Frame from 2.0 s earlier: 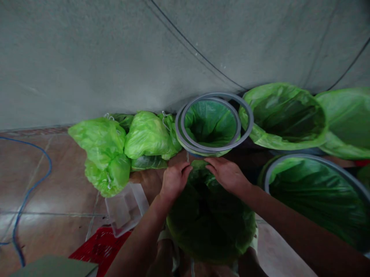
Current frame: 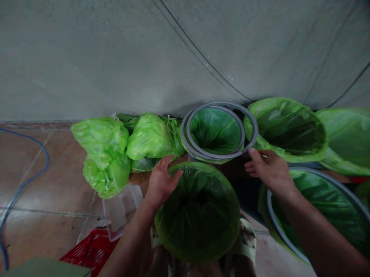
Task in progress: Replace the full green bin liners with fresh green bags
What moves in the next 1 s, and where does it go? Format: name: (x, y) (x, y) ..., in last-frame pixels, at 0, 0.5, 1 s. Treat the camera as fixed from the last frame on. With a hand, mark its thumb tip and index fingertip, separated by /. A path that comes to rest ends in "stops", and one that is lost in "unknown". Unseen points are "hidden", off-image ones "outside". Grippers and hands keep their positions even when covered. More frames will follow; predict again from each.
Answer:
gray plastic bin ring: (223, 130) (230, 125) (205, 210)
left hand: (179, 171)/(173, 157) (172, 177)/(173, 170) (165, 175)/(167, 171)

